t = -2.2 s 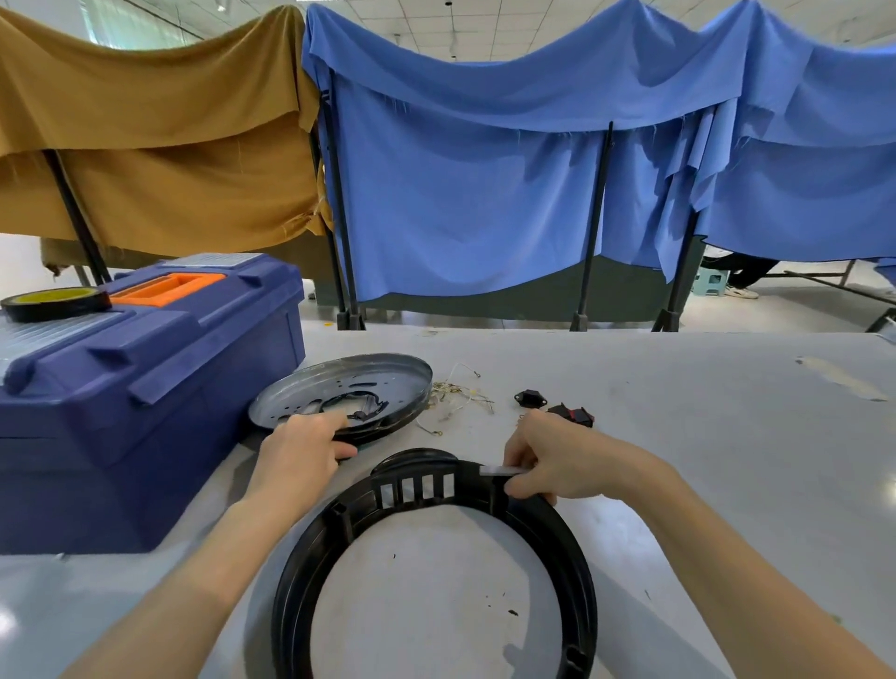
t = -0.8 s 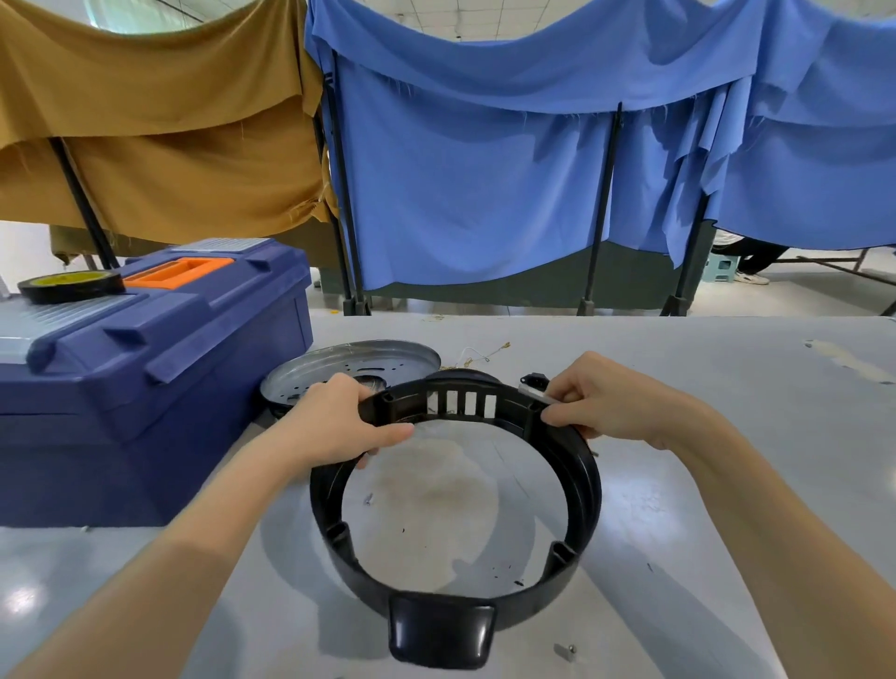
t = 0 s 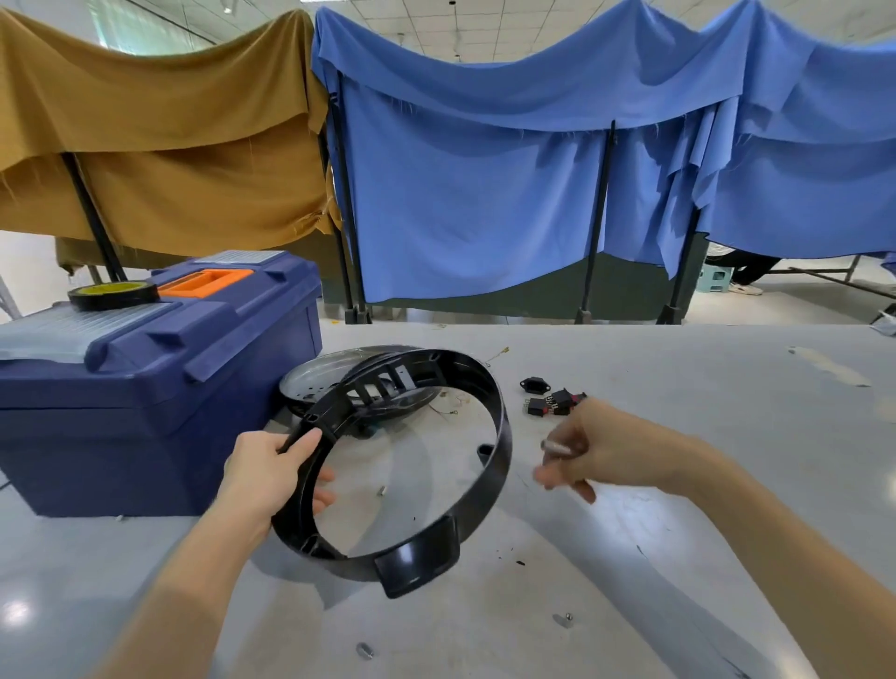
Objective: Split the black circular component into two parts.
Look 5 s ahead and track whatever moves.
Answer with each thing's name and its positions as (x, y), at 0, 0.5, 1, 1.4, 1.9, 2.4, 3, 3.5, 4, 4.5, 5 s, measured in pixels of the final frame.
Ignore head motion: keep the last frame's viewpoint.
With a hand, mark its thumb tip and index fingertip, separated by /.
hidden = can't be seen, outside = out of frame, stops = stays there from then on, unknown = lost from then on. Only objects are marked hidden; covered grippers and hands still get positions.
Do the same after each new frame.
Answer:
black plastic ring housing: (395, 469) (386, 474) (383, 464) (383, 466) (387, 471) (393, 474) (388, 471) (389, 470) (385, 456) (382, 447) (393, 446)
slim silver screwdriver: (563, 449) (550, 582) (599, 439) (597, 428) (455, 480) (386, 477) (590, 424) (592, 437) (517, 512) (490, 597) (384, 647)
left hand: (318, 433)/(322, 457) (308, 449)/(314, 469) (301, 448)/(309, 468) (298, 448)/(307, 468) (303, 447)/(310, 463) (305, 448)/(314, 462) (304, 448)/(312, 467) (303, 448)/(309, 462) (292, 452)/(299, 466) (280, 455)/(288, 462) (292, 454)/(293, 461)
right hand: (526, 475)/(554, 490) (555, 652)/(564, 621) (583, 463)/(595, 463) (577, 437)/(593, 457) (437, 492)/(443, 480) (373, 485)/(383, 473) (597, 453)/(593, 451) (578, 470)/(589, 461) (507, 527)/(527, 526) (457, 626)/(517, 616) (342, 674)/(358, 632)

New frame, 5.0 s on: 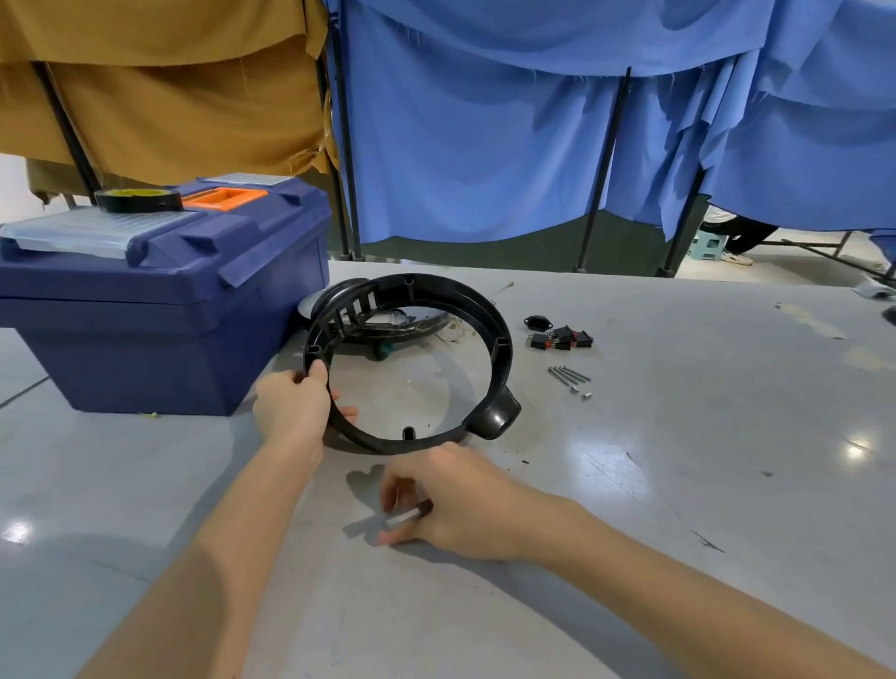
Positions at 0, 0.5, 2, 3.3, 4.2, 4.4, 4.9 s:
black plastic ring housing: (409, 364) (407, 364) (481, 372) (444, 358) (465, 365) (466, 377) (439, 448)
slim silver screwdriver: (410, 515) (478, 448) hidden (540, 334) (565, 325) (552, 330) (507, 370)
left hand: (317, 364)/(316, 373) (317, 364)/(313, 373) (422, 390)/(429, 401) (442, 417)/(445, 428) (319, 212)/(356, 221) (464, 270)/(462, 221) (477, 366)/(452, 351)
right hand: (376, 533)/(387, 504) (466, 483)/(477, 479) (522, 328)/(523, 312) (525, 328)/(532, 352) (558, 326)/(581, 338) (546, 327)/(566, 338) (491, 366)/(502, 371)

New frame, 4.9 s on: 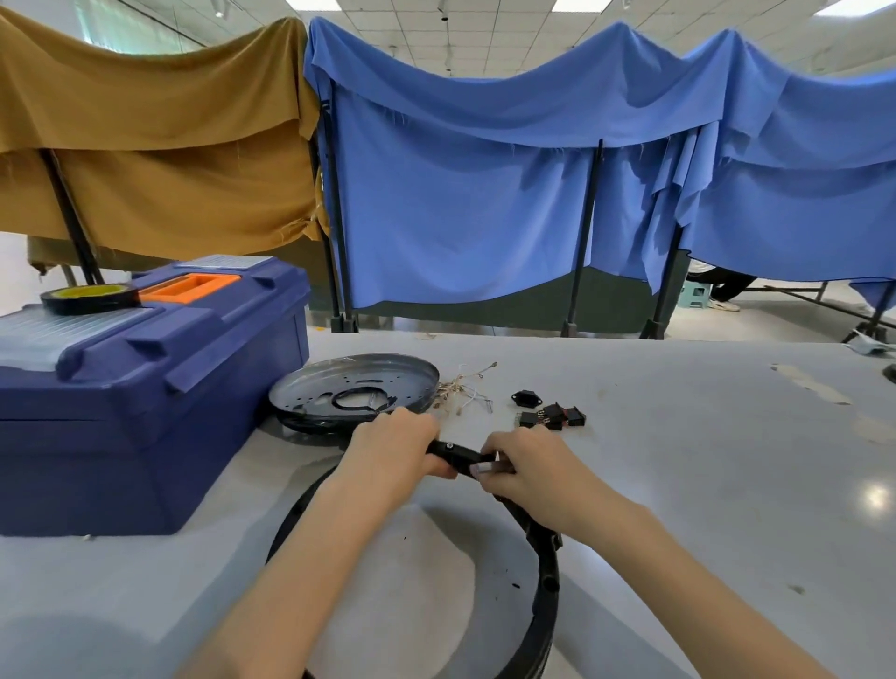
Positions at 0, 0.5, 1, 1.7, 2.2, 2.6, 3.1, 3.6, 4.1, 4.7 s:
black plastic ring housing: (416, 567) (414, 584) (417, 589) (419, 589) (420, 584) (422, 586) (422, 587) (417, 588) (413, 593) (414, 595)
slim silver screwdriver: (491, 468) (499, 404) (477, 431) (448, 428) (454, 425) (449, 431) (484, 422) (494, 423) (427, 520) (422, 527)
left hand: (458, 464)/(431, 446) (455, 490)/(426, 478) (452, 490)/(425, 484) (451, 493)/(442, 470) (452, 493)/(433, 481) (451, 493)/(442, 474) (456, 493)/(429, 484) (419, 488)/(423, 464) (394, 484)/(412, 463) (392, 483)/(406, 460)
right hand: (473, 465)/(486, 467) (502, 361)/(466, 414) (473, 395)/(457, 453) (430, 403)/(440, 454) (438, 400)/(444, 452) (437, 398)/(454, 452) (480, 388)/(470, 450) (482, 385)/(470, 447) (423, 527)/(411, 511) (421, 535)/(423, 528)

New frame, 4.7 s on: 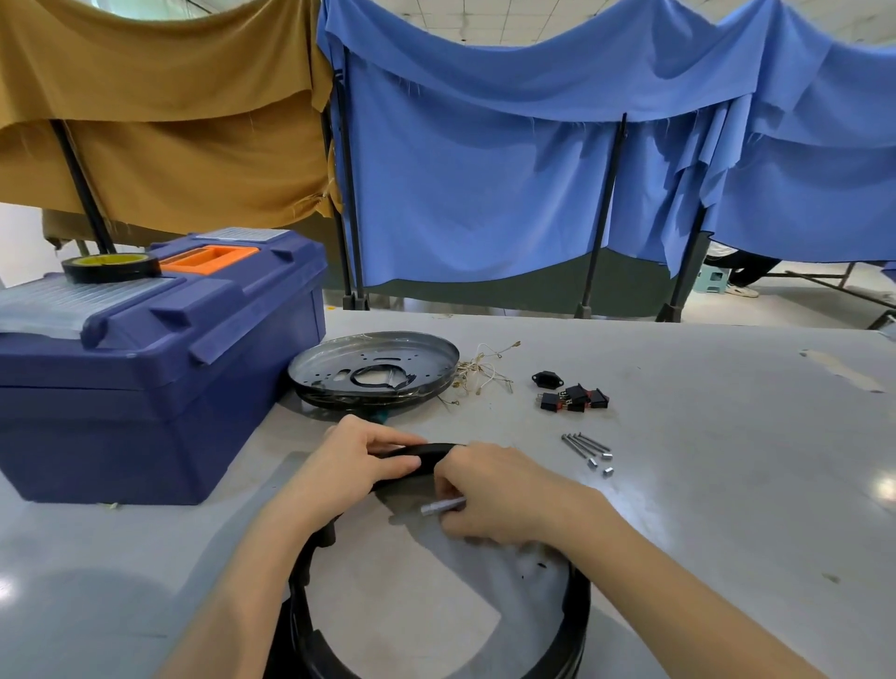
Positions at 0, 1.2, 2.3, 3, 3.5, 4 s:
black plastic ring housing: (438, 571) (462, 518) (472, 468) (461, 516) stops
slim silver screwdriver: (447, 505) hidden (656, 428) (653, 418) (645, 465) (643, 477)
left hand: (416, 461)/(430, 438) (413, 442)/(428, 406) (403, 410)/(400, 390) (386, 460)/(382, 435) (384, 449)/(380, 438) (370, 436)/(372, 430)
right hand: (446, 513)/(448, 506) (581, 461)/(542, 433) (586, 432)/(617, 465) (611, 410)/(617, 431) (633, 463)/(650, 455) (643, 444)/(649, 466)

